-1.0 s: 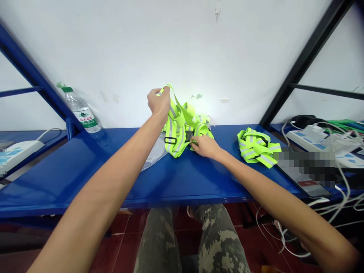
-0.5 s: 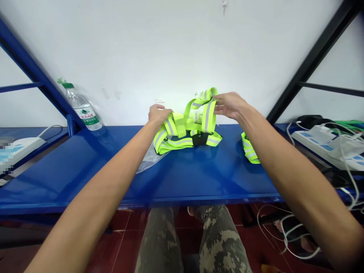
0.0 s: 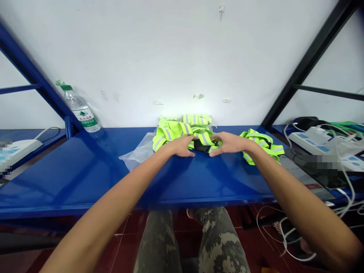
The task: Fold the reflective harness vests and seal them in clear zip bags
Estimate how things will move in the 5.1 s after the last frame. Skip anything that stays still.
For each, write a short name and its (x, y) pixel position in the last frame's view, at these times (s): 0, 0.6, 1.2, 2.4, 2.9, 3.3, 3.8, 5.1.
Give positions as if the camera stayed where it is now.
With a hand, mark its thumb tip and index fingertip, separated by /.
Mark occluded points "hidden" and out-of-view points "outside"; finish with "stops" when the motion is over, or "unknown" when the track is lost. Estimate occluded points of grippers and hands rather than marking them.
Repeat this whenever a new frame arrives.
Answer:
neon reflective harness vest with black buckle: (185, 137) (194, 130) (202, 134) (192, 141) (194, 146) (198, 141) (194, 126) (191, 146)
left hand: (192, 154)/(196, 139) (179, 126)/(186, 115) (171, 97)/(173, 103) (190, 98)/(193, 101) (208, 125)/(205, 123) (193, 96)/(190, 101) (155, 83)/(159, 93) (185, 119)/(188, 112)
right hand: (211, 154)/(207, 141) (239, 113)/(237, 110) (252, 114)/(251, 117) (199, 128)/(201, 123) (209, 123)/(205, 115) (217, 116)/(218, 110) (265, 91)/(268, 88) (209, 144)/(198, 143)

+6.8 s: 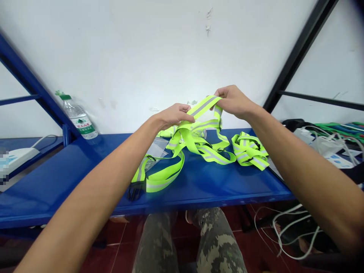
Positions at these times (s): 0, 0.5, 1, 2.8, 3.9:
neon reflective harness vest with black buckle: (191, 140) (189, 140) (186, 134) (194, 134) (203, 140)
left hand: (197, 122)/(194, 116) (186, 138)/(186, 131) (195, 92)/(187, 101) (208, 100)/(201, 95) (209, 111)/(204, 111)
right hand: (208, 105)/(214, 105) (227, 92)/(232, 85) (204, 129)/(199, 108) (204, 86)/(203, 86) (227, 57)/(215, 72)

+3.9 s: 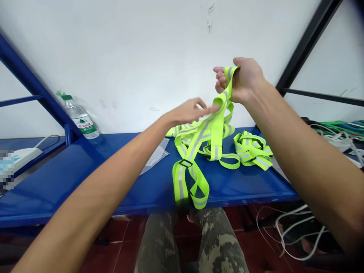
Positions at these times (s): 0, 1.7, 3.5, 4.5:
neon reflective harness vest with black buckle: (205, 140) (194, 132) (189, 141) (204, 145)
left hand: (211, 111)/(205, 110) (170, 102)/(174, 101) (163, 109)/(166, 106) (203, 113)/(198, 112)
right hand: (230, 55)/(217, 70) (234, 102)/(244, 91) (210, 108)/(218, 110) (208, 99)/(208, 100)

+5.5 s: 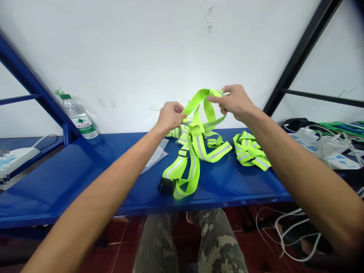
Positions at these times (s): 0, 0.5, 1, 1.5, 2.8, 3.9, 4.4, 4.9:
neon reflective harness vest with black buckle: (198, 138) (200, 118) (209, 106) (204, 117) (185, 141) (195, 150) (194, 157) (194, 153)
left hand: (187, 116)/(185, 113) (199, 94)/(192, 91) (179, 80)/(172, 87) (200, 70)/(189, 79) (176, 109)/(170, 107) (178, 150)/(184, 143) (178, 170)/(182, 166) (179, 137)/(178, 138)
right hand: (207, 103)/(217, 100) (224, 49)/(240, 41) (268, 19)/(279, 15) (180, 38)/(193, 43) unknown

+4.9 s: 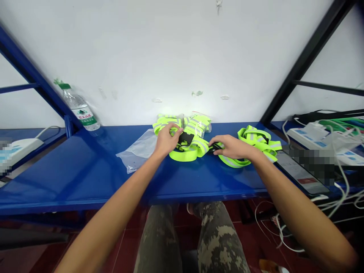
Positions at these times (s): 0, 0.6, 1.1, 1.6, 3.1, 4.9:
neon reflective harness vest with black buckle: (196, 146) (192, 140) (191, 144) (191, 145) (198, 136) (208, 129)
left hand: (182, 129)/(180, 130) (166, 123)/(166, 124) (172, 125)/(174, 127) (173, 125)/(175, 127) (171, 121)/(169, 118) (170, 114)/(159, 123)
right hand: (214, 152)/(208, 147) (205, 119)/(204, 119) (198, 127)/(195, 128) (198, 129)/(196, 129) (232, 136)/(245, 134) unknown

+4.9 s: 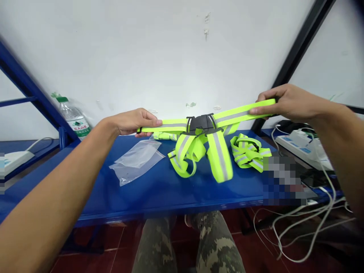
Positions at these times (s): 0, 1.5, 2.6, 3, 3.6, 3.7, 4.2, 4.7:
neon reflective harness vest with black buckle: (202, 140) (191, 151) (198, 139) (198, 127) (185, 139) (181, 143) (177, 143) (186, 158)
folded neon vest in clear zip bag: (191, 131) (191, 131) (191, 131) (191, 131) (191, 131) (199, 153) (208, 134) (189, 128)
left hand: (165, 127)/(155, 136) (201, 160)/(198, 148) (194, 107)/(196, 118) (166, 97)/(177, 101) (157, 113)/(166, 117) (156, 116)/(165, 121) (149, 129)/(157, 133) (162, 139)/(170, 142)

